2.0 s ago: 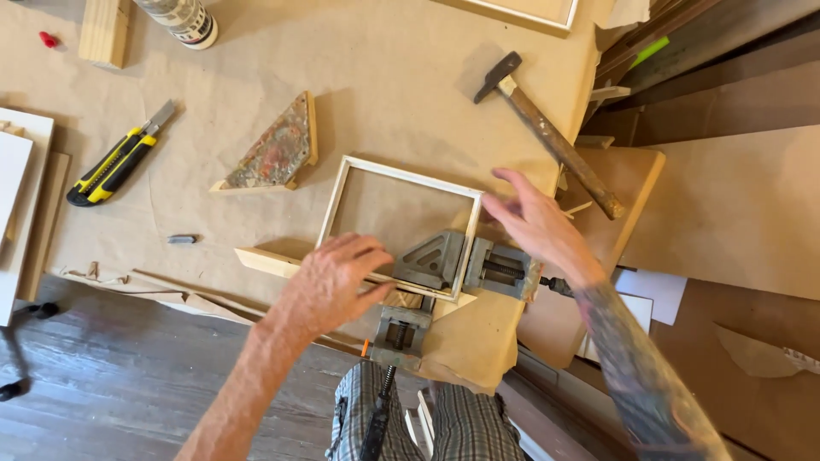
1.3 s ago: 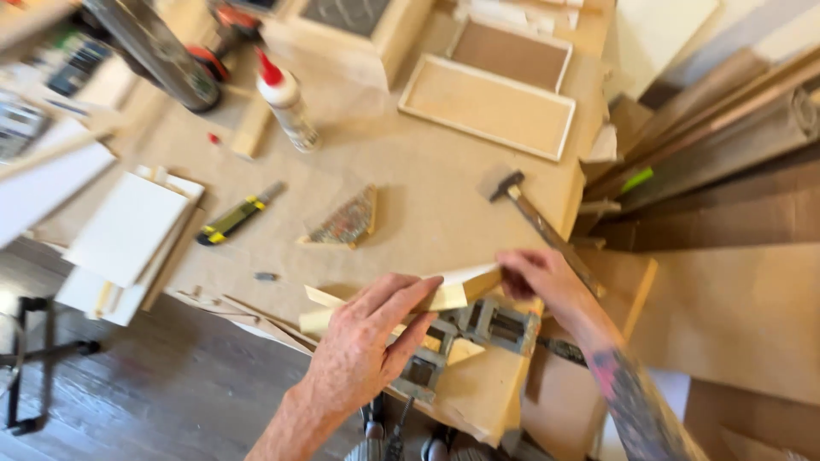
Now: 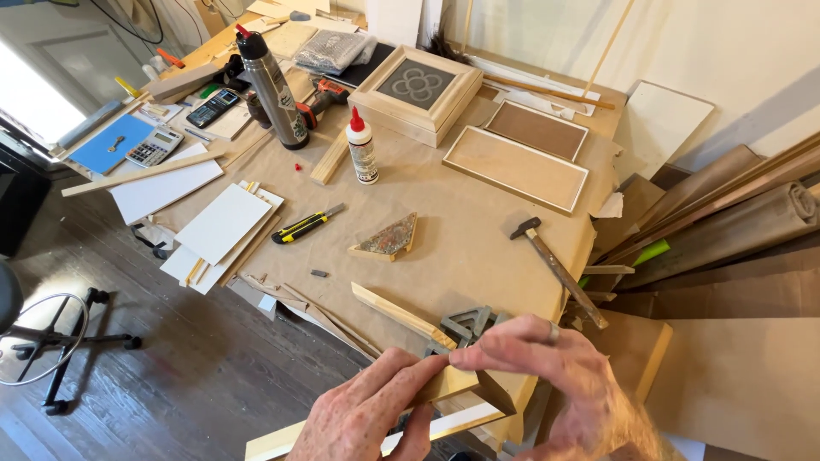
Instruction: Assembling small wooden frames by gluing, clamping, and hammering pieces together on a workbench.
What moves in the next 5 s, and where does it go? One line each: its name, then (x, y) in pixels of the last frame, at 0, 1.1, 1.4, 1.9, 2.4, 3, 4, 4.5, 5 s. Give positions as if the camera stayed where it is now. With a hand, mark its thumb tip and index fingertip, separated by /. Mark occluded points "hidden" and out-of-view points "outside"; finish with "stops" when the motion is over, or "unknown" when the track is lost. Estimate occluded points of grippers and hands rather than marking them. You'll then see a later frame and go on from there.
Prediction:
small rectangular wooden frame: (391, 412) (438, 176) (438, 191) stops
yellow and black utility knife: (305, 225) (305, 225) (305, 225) (305, 225) (305, 225) (305, 225) (320, 220) (366, 344) (487, 397)
left hand: (420, 403)/(449, 355) (454, 210)/(463, 208) (447, 222)/(454, 227) (420, 229)/(422, 210) (216, 274)/(270, 249) (108, 328)/(189, 266) (315, 240)/(309, 215) (365, 370)/(377, 346) (437, 368)/(448, 342)

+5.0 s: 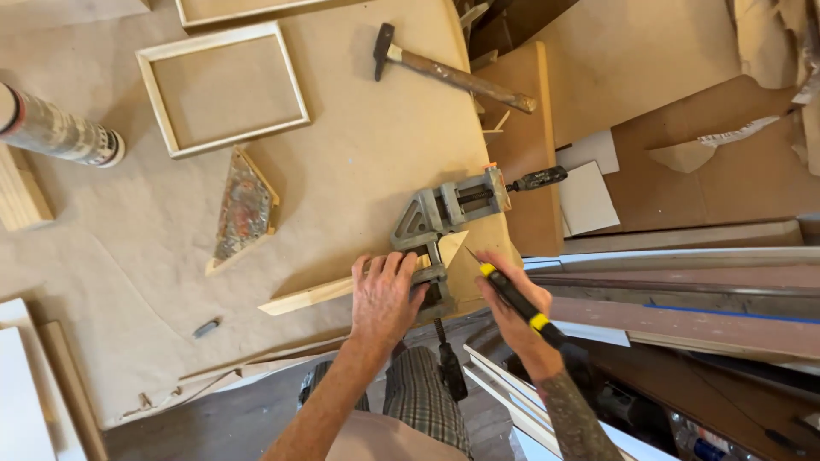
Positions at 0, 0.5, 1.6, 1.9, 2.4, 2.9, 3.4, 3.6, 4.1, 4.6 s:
yellow and black utility knife: (519, 302) (482, 306) (494, 310) (540, 288) (395, 349) (142, 274) (93, 238) (50, 262) (62, 253) (62, 253)
small backing board, white on one side and brown on the other: (15, 387) (15, 387) (15, 387) (15, 387) (15, 387) (15, 387) (14, 391) (38, 382) (120, 295) (284, 81)
left hand: (423, 290)/(413, 260) (419, 289)/(412, 262) (418, 291)/(408, 265) (463, 332)/(450, 307) (256, 455)/outside outside outside outside outside (165, 169)/(118, 124)
right hand: (473, 275)/(481, 255) (448, 287)/(439, 266) (464, 293)/(461, 273) (505, 292)/(499, 278) (355, 373)/(343, 356) (79, 320)/(104, 333) (70, 275)/(78, 250) outside/(26, 289) (184, 269)/(196, 248) (319, 101)/(327, 69)

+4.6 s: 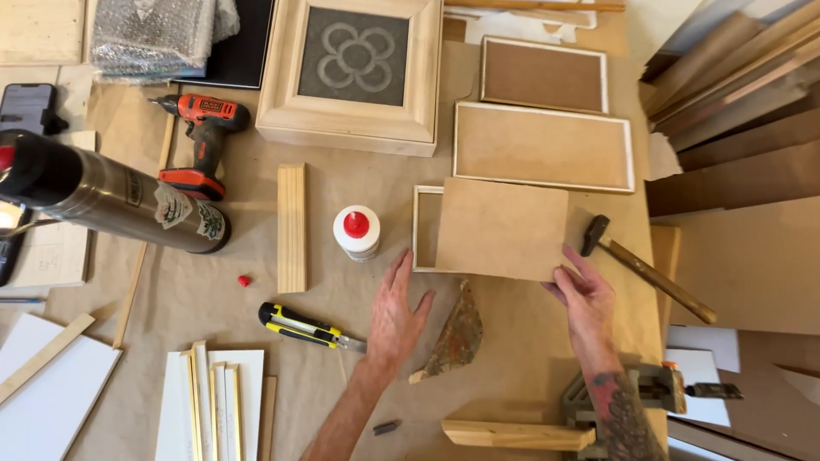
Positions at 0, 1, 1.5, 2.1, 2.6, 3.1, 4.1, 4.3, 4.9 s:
small rectangular wooden frame: (464, 230) (470, 229) (470, 232) (555, 94) (524, 59) (519, 59) (537, 216) (557, 155) (552, 147)
small backing board, white on one side and brown on the other: (502, 229) (469, 230) (469, 233) (553, 95) (523, 59) (518, 59) (536, 218) (556, 156) (551, 148)
left hand: (429, 295)/(411, 251) (431, 276)/(418, 237) (430, 264)/(407, 240) (498, 132)/(488, 103) (471, 85)/(467, 63) (471, 79)/(461, 61) (491, 242)/(473, 219) (504, 183)/(491, 161) (501, 175)/(485, 156)
right hand: (557, 274)/(568, 250) (517, 262)/(526, 241) (520, 261)/(523, 244) (612, 125)/(619, 107) (570, 86)/(574, 71) (565, 86)/(566, 71) (590, 255)/(592, 239) (608, 189)/(610, 174) (602, 177)/(607, 159)

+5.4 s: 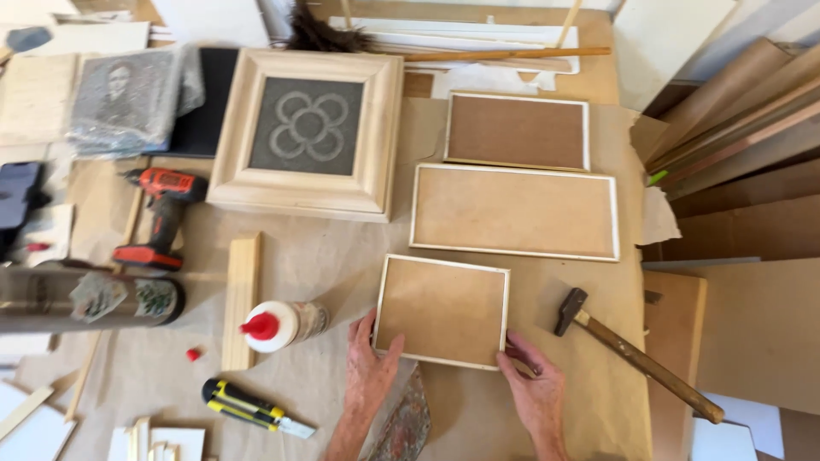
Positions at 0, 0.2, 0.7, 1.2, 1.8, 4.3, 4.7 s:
small rectangular wooden frame: (442, 311) (422, 309) (391, 298) (396, 303) stops
small backing board, white on one side and brown on the other: (442, 311) (422, 309) (391, 298) (396, 303) stops
left hand: (398, 339)/(374, 311) (387, 335)/(355, 311) (378, 432)/(355, 392) outside outside outside outside
right hand: (499, 355)/(508, 333) (474, 351)/(482, 331) (447, 336)/(453, 317) (442, 387)/(450, 394) outside outside outside

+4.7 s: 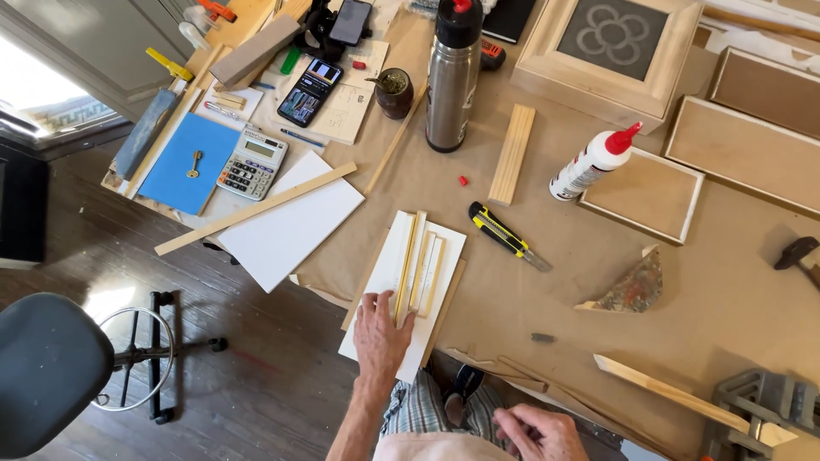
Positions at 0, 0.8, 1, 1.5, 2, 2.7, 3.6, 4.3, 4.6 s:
short white and gold molding strip: (433, 275) (439, 274) (439, 282) (438, 289) (489, 341) (531, 368) (558, 382) (622, 424) (645, 457)
long white and gold molding strip: (402, 271) (402, 271) (402, 271) (401, 278) (396, 280) (387, 275) (514, 324) (551, 401) (558, 450)
left hand: (415, 313)/(390, 292) (441, 306)/(432, 288) (441, 313)/(437, 299) (395, 328)/(387, 315) (390, 317)/(378, 311) (376, 303)/(365, 293) (475, 375)/(481, 336) (518, 431)/(534, 397) outside/(650, 416)
right hand: (499, 414)/(499, 433) (509, 394)/(502, 388) (475, 355)/(470, 342) (432, 316)/(447, 300) (490, 371)/(490, 355) (559, 391)/(561, 371) (576, 360)/(581, 341) (644, 389)/(649, 372) (638, 415)/(645, 406)

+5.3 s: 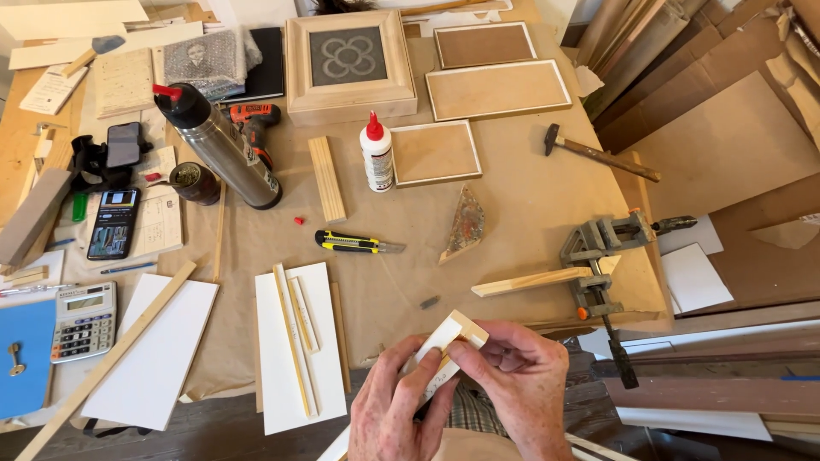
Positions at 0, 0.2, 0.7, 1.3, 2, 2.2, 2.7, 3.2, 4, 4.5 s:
short white and gold molding strip: (442, 373) (434, 379) (422, 369) (430, 319) (426, 310) (427, 311) (418, 316) (423, 319) (431, 320) (398, 302)
long white and gold molding strip: (393, 388) (388, 389) (378, 377) (368, 315) (367, 320) (366, 324) (354, 327) (359, 330) (369, 325) (351, 315)
left hand: (451, 377)/(435, 353) (442, 381)/(429, 358) (436, 368)/(418, 344) (447, 307)/(430, 298) (433, 294)/(427, 285) (433, 297)/(424, 290) (431, 300)/(407, 289) (434, 299)/(415, 293) (448, 305)/(434, 289) (408, 295)/(396, 282)
right hand: (451, 350)/(464, 333) (446, 353)/(456, 338) (435, 347)/(447, 325) (465, 317)/(451, 272) (433, 293)/(441, 281) (430, 299)/(438, 283) (445, 319)/(440, 265) (448, 314)/(454, 296) (464, 320)/(461, 287) (440, 195)/(388, 215)

